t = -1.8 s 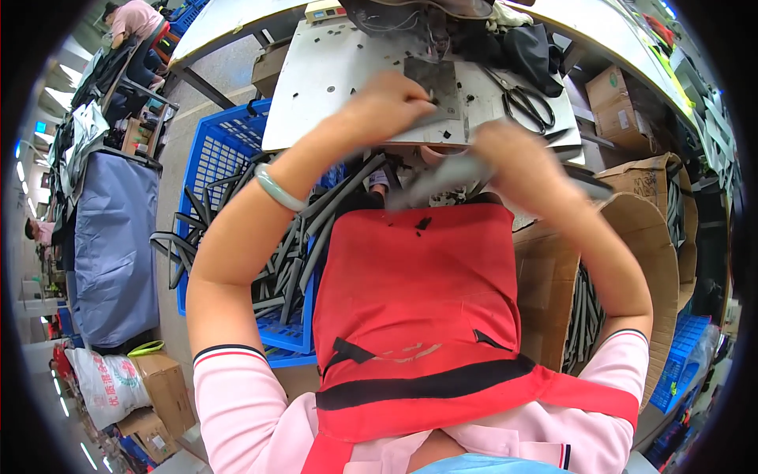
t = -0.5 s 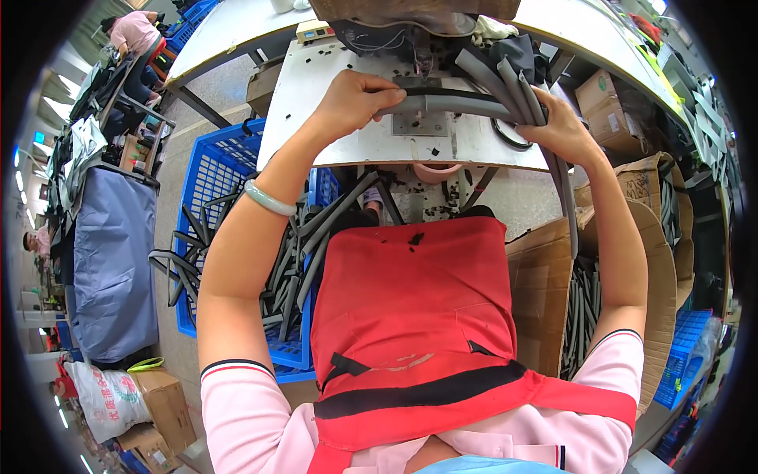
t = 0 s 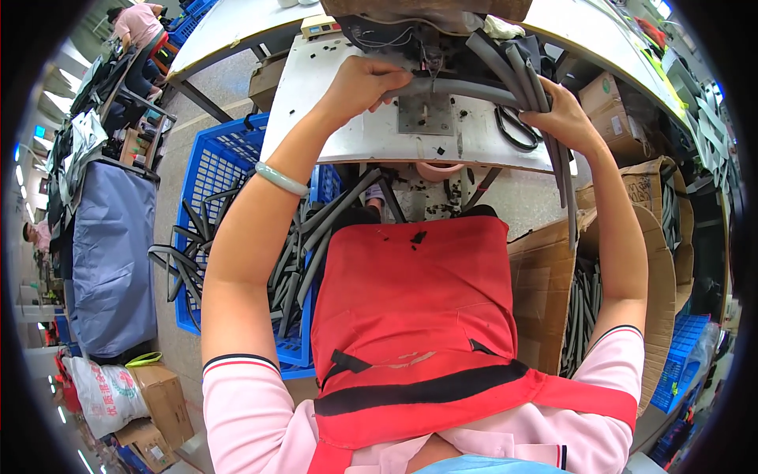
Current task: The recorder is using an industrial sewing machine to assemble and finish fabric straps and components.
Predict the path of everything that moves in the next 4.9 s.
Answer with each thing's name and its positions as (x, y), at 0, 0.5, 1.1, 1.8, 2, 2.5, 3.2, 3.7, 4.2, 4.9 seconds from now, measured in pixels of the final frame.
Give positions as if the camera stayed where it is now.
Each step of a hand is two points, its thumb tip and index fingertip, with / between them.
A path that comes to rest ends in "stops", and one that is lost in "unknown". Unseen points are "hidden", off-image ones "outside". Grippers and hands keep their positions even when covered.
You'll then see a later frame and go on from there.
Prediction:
long gray fabric strap with black edge: (417, 87) (305, 158) (308, 157) (308, 173) (370, 254) (416, 275) (429, 124) (436, 100) (363, 98) (414, 143)
bundle of short gray straps: (533, 97) (522, 241) hidden hidden hidden hidden hidden hidden hidden hidden
bundle of short gray straps: hidden hidden hidden hidden hidden hidden hidden hidden (512, 92) (508, 140)
left hand: (410, 79)/(406, 82) (364, 107)/(359, 113) (357, 104)/(352, 109) (351, 122)/(351, 124) (461, 223)/(458, 220) (406, 283)/(396, 281) (421, 121)/(417, 118) (421, 96)/(419, 97) (388, 82)/(387, 84) (403, 149)/(403, 152)
right hand: (526, 117)/(522, 83) (523, 219)/(526, 189) (620, 244)/(639, 239) (586, 227)/(588, 216) (445, 279)/(451, 238) (455, 297)/(448, 290) (473, 138)/(478, 120) (470, 113)/(468, 89) (481, 99)/(481, 77) (482, 153)/(485, 124)

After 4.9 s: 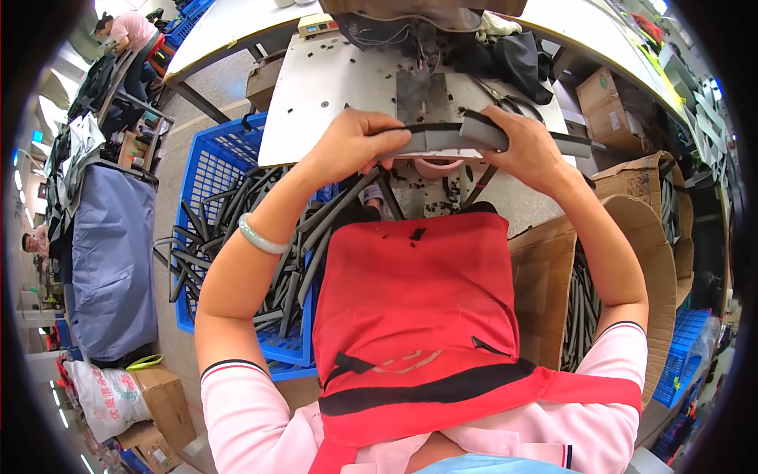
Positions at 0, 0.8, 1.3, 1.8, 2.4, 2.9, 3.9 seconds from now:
long gray fabric strap with black edge: (417, 139) (423, 88) (381, 189) (417, 149) (415, 92) (345, 110) (434, 107)
bundle of short gray straps: (509, 135) (511, 95) (472, 168) (502, 139) (503, 90) (499, 71) (517, 102)
left hand: (406, 144)/(406, 148) (411, 81)/(408, 83) (437, 123)/(425, 126) (405, 156)/(400, 170) (403, 86)/(400, 90) (385, 63)/(388, 72) (420, 104)/(415, 107)
right hand: (484, 148)/(486, 119) (481, 101)/(485, 67) (424, 190)/(416, 173) (485, 152)/(489, 121) (481, 110)/(491, 66) (491, 88)/(504, 55) (498, 126)/(507, 76)

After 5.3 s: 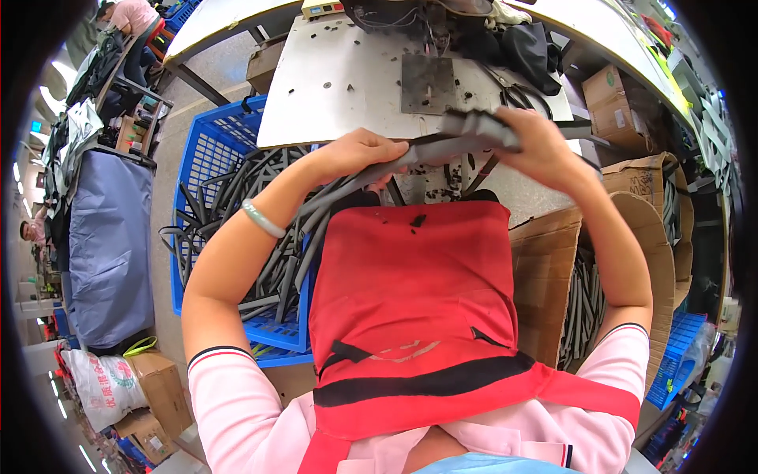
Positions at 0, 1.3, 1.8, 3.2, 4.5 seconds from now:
long gray fabric strap with black edge: (409, 154) (429, 67) (333, 94) (440, 245) (439, 68)
bundle of short gray straps: (503, 133) (540, 83) (625, 162) hidden hidden
left hand: (407, 147)/(402, 164) (418, 59)/(417, 64) (324, 82)/(321, 86) (427, 262)/(424, 264) (424, 63)/(421, 69)
right hand: (497, 158)/(493, 120) (522, 91)/(532, 49) (607, 153)/(629, 129) (467, 283)/(466, 265) (469, 81)/(468, 55)

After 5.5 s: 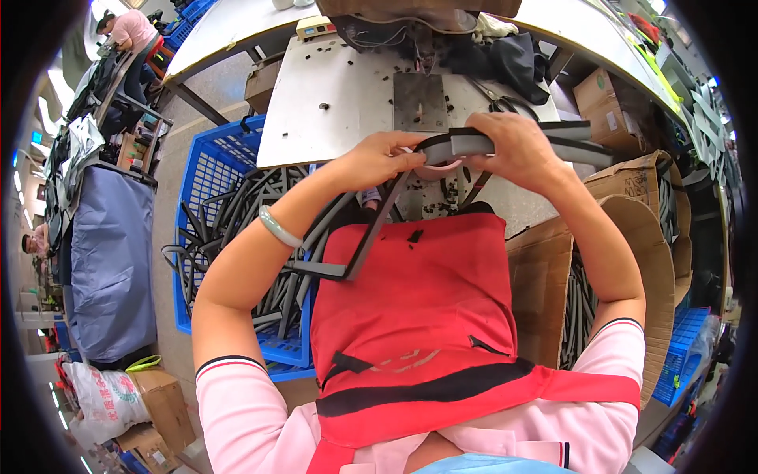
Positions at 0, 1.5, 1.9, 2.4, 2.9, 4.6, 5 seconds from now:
long gray fabric strap with black edge: (426, 148) (417, 85) (429, 155) (408, 176) (418, 108) (396, 200) (430, 122)
bundle of short gray straps: (503, 142) (501, 87) (444, 194) (500, 168) (506, 111) (505, 181) (519, 113)
left hand: (422, 154)/(429, 150) (415, 74)/(416, 78) (450, 130)/(439, 128) (395, 168)/(396, 186) (408, 103)/(401, 108) (396, 191)/(396, 195) (424, 117)/(419, 128)
right hand: (475, 158)/(474, 133) (480, 93)/(485, 63) (404, 218)/(394, 201) (486, 182)/(488, 155) (493, 124)/(495, 94) (466, 198)/(467, 172) (507, 136)/(514, 101)

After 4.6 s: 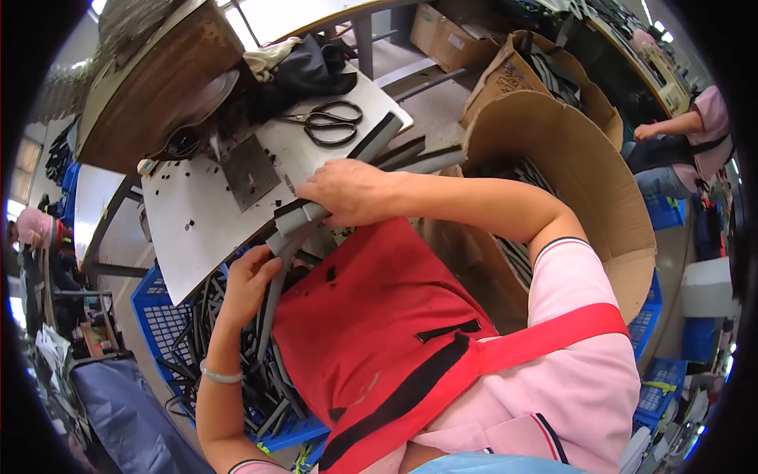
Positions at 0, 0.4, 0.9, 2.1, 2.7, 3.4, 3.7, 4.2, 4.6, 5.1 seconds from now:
long gray fabric strap with black edge: (278, 267) (253, 191) (246, 166) (207, 178) (269, 259) (240, 175) (234, 169) (230, 166) (186, 181) (209, 221)
bundle of short gray straps: (355, 184) (317, 123) (309, 105) (314, 81) (321, 170) (320, 109) (314, 104) (316, 99) (329, 84) (544, 119)
left hand: (274, 259)/(280, 259) (243, 193)/(251, 201) (232, 174)/(236, 176) (201, 169)/(205, 168) (270, 244)/(282, 262) (218, 188)/(221, 189) (210, 185)/(215, 183) (206, 177)/(212, 172) (176, 188)/(185, 187) (202, 228)/(207, 230)
right hand: (332, 223)/(317, 202) (320, 151)/(308, 115) (311, 136)/(298, 92) (312, 108)/(308, 69) (333, 185)/(318, 165) (315, 139)/(311, 92) (307, 132)/(299, 87) (305, 122)/(298, 97) (321, 112)/(316, 88) (528, 117)/(537, 76)

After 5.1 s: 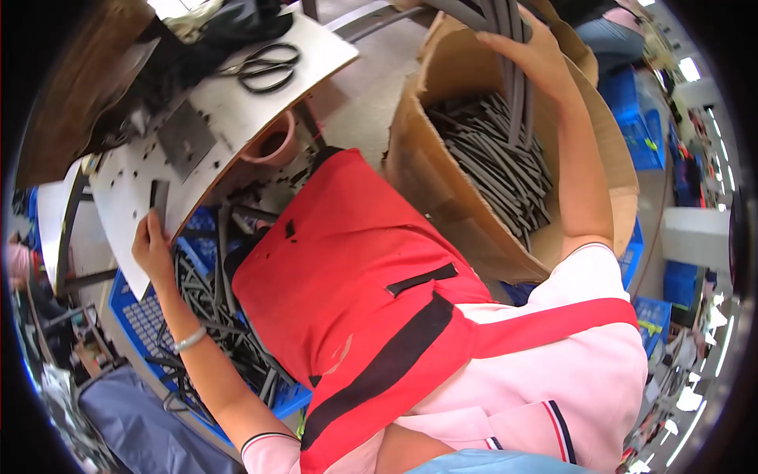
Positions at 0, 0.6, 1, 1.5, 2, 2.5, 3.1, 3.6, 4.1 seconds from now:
long gray fabric strap with black edge: (158, 204) (154, 201) (188, 186) (318, 216) (298, 266) (295, 268) (212, 171) (181, 133) (176, 217)
bundle of short gray straps: (509, 41) (499, 153) hidden hidden hidden hidden hidden hidden hidden
left hand: (152, 213)/(158, 214) (150, 209)/(157, 213) (181, 202)/(195, 206) (283, 267)/(285, 259) (284, 268)/(296, 274) (282, 282)/(290, 287) (192, 189)/(190, 182) (167, 143)/(169, 142) (162, 176)/(166, 181)
right hand: (490, 38)/outside (491, 162)/(495, 139) (397, 134)/(391, 119) (315, 220)/(303, 220) (315, 263)/(283, 249) (321, 261)/(305, 248) (252, 143)/(236, 126) (212, 111)/(201, 94) (227, 164)/(218, 162)

